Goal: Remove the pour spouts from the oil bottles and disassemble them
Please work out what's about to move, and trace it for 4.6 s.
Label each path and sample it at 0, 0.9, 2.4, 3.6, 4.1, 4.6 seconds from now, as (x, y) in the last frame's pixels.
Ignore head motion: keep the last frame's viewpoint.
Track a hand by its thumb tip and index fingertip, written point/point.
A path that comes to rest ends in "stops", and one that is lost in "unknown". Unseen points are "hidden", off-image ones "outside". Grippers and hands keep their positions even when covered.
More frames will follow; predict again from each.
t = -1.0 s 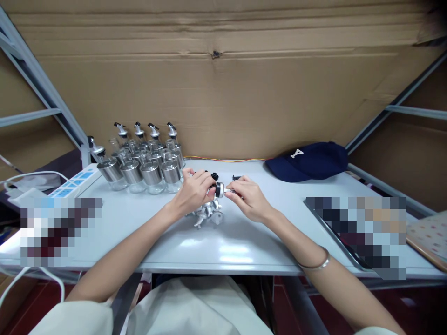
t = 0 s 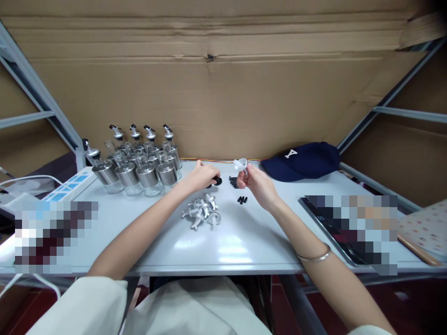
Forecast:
silver pour spout body: (241, 165) (228, 177) hidden hidden hidden hidden
left hand: (213, 181)/(216, 180) (212, 184)/(217, 177) (209, 229)/(215, 190) (195, 256)/(232, 263) (88, 150)/(54, 134) (89, 147)/(85, 149)
right hand: (248, 163)/(243, 177) (233, 175)/(234, 189) (223, 208)/(221, 202) (222, 198)/(220, 191) (225, 191)/(222, 187) (227, 188)/(223, 181)

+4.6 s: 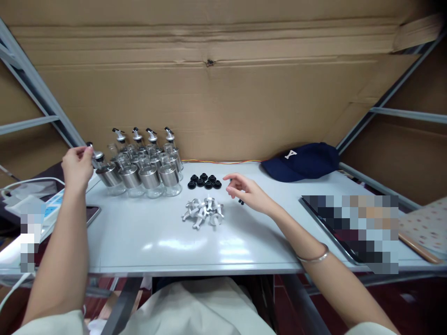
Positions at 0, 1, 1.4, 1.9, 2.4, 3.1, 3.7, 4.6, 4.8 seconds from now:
glass oil bottle with steel sleeve: (109, 175) (215, 231) (237, 233) (236, 236) (236, 239) (239, 239) (242, 241) (101, 166) (109, 173)
silver pour spout body: (98, 155) (218, 193) (244, 205) (243, 205) (244, 209) (243, 204) (260, 167) (247, 174) (236, 181)
black spout stopper: hidden hidden hidden hidden hidden (243, 215) (260, 173) (247, 180) (236, 187)
black spout lever: (90, 145) (216, 181) (246, 197) (246, 195) (249, 204) (240, 190) (261, 158) (248, 167) (238, 173)
left hand: (93, 149)/(89, 152) (216, 202)/(223, 188) (252, 219)/(244, 198) (255, 217)/(255, 206) (254, 222)/(253, 201) (255, 221)/(251, 212) (259, 229)/(261, 221) (93, 137)/(94, 139) (105, 146)/(104, 150)
right hand: (228, 188)/(224, 182) (240, 184)/(229, 182) (259, 198)/(237, 184) (255, 215)/(232, 202) (257, 225)/(235, 203) (259, 209)/(237, 204) (274, 161)/(255, 170) (248, 173)/(246, 175) (238, 178)/(236, 180)

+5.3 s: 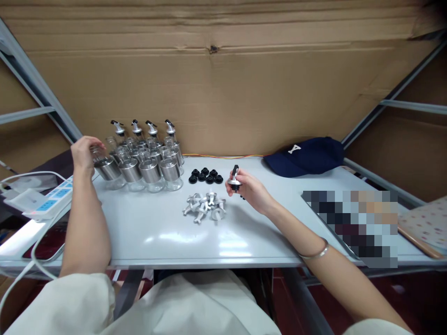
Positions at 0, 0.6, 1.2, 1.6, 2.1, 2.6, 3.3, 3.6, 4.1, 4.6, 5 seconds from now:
silver pour spout body: (235, 181) (229, 190) (231, 193) (231, 202) (228, 207) (213, 188) hidden hidden hidden (221, 197) (219, 193)
black spout stopper: (235, 187) (229, 198) (231, 198) (233, 208) (230, 214) hidden hidden hidden hidden hidden hidden
black spout lever: (235, 171) (228, 181) (230, 183) (229, 192) (231, 185) (232, 178) (229, 181) (246, 184) (243, 184) hidden hidden
left hand: (97, 142)/(98, 143) (231, 193)/(230, 178) (232, 192)/(228, 180) (235, 201)/(223, 188) (231, 192)/(220, 192) (227, 181)/(215, 188) (224, 177)/(219, 186) (220, 176)/(215, 180) (220, 180)/(217, 176) (234, 211)/(223, 197) (223, 198)/(216, 201)
right hand: (236, 177)/(234, 179) (230, 190)/(226, 181) (230, 191)/(230, 193) (229, 189)/(226, 205) (227, 194)/(222, 213) (231, 183)/(229, 184) (234, 182)/(236, 184) (253, 184)/(252, 186) (246, 182)/(247, 182) (219, 197)/(232, 197) (227, 192)/(221, 190)

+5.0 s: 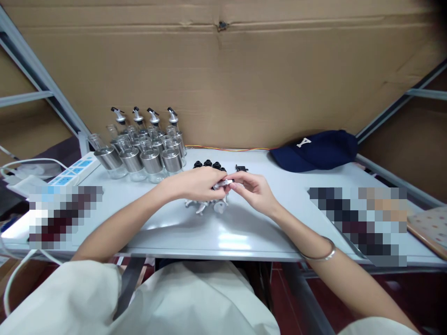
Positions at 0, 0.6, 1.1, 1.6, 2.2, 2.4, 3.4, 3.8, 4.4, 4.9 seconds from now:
silver pour spout body: (222, 185) (222, 193) (220, 196) (220, 195) (220, 195) (222, 192) (231, 177) (235, 172) (232, 180) (228, 175)
black spout stopper: hidden (218, 204) hidden hidden hidden hidden (225, 181) (230, 172) (227, 179) (225, 174)
small black spout cap: (233, 181) (230, 185) (240, 173) (255, 182) (251, 184) (250, 186) hidden hidden hidden hidden
left hand: (226, 190)/(219, 193) (228, 198)/(216, 197) (228, 192)/(212, 195) (227, 190)/(210, 192) (226, 191)/(210, 192) (227, 186)/(211, 189) (232, 188)/(227, 175) (229, 180)/(222, 175) (227, 179)/(224, 176) (225, 174)/(218, 174)
right hand: (231, 184)/(224, 182) (227, 192)/(232, 200) (242, 173)/(239, 173) (259, 182)/(256, 184) (257, 179)/(248, 183) (243, 172)/(236, 173) (231, 177)/(235, 181) (239, 171)/(237, 174) (235, 179)/(238, 190) (230, 177)/(229, 186)

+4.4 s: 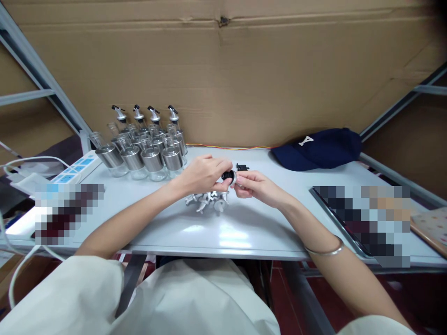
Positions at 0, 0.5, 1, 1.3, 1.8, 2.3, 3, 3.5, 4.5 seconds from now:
silver pour spout body: (233, 178) (229, 173) (238, 168) (238, 166) (251, 153) (243, 155) (230, 178) (226, 186) hidden
black spout stopper: (228, 177) (226, 172) (232, 168) (232, 165) (206, 157) (208, 162) (211, 159) stops
left hand: (227, 177)/(225, 174) (226, 172)/(218, 173) (229, 160)/(217, 170) (227, 160)/(214, 168) (203, 159)/(205, 158) (202, 171)/(202, 173) (202, 168)/(213, 164) (213, 217)/(223, 175) (218, 216)/(219, 184)
right hand: (236, 177)/(239, 189) (231, 175)/(230, 185) (240, 176)/(236, 172) (241, 174)/(237, 171) (258, 151)/(255, 165) (249, 157)/(246, 163) (234, 179)/(240, 182) (232, 191)/(228, 185) (226, 207)/(220, 190)

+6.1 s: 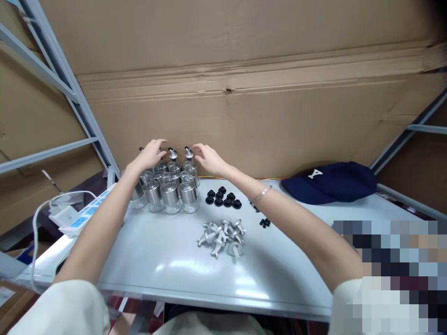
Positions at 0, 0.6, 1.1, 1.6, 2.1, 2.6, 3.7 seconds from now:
steel-sleeved oil bottle with spout: (191, 172) (196, 154) (192, 194) (188, 199) (189, 192) stops
steel-sleeved oil bottle with spout: (175, 170) (173, 162) (141, 181) (169, 199) (173, 191) stops
steel-sleeved oil bottle with spout: (162, 169) (162, 169) (162, 169) (162, 169) (162, 169) (162, 169) (142, 131)
steel-sleeved oil bottle with spout: (149, 169) (149, 169) (149, 169) (149, 169) (149, 169) (149, 169) (86, 127)
left hand: (165, 151)/(165, 142) (171, 140)/(172, 139) (123, 117)/(127, 117) (162, 168)/(166, 169) (171, 164)/(172, 163) (143, 144)/(136, 136) (6, 80)/(19, 79)
right hand: (197, 157)/(192, 149) (194, 137)/(195, 131) (187, 167)/(188, 162) (181, 182)/(180, 174) (183, 175)/(182, 165) (165, 138)/(161, 133) (148, 105)/(147, 101)

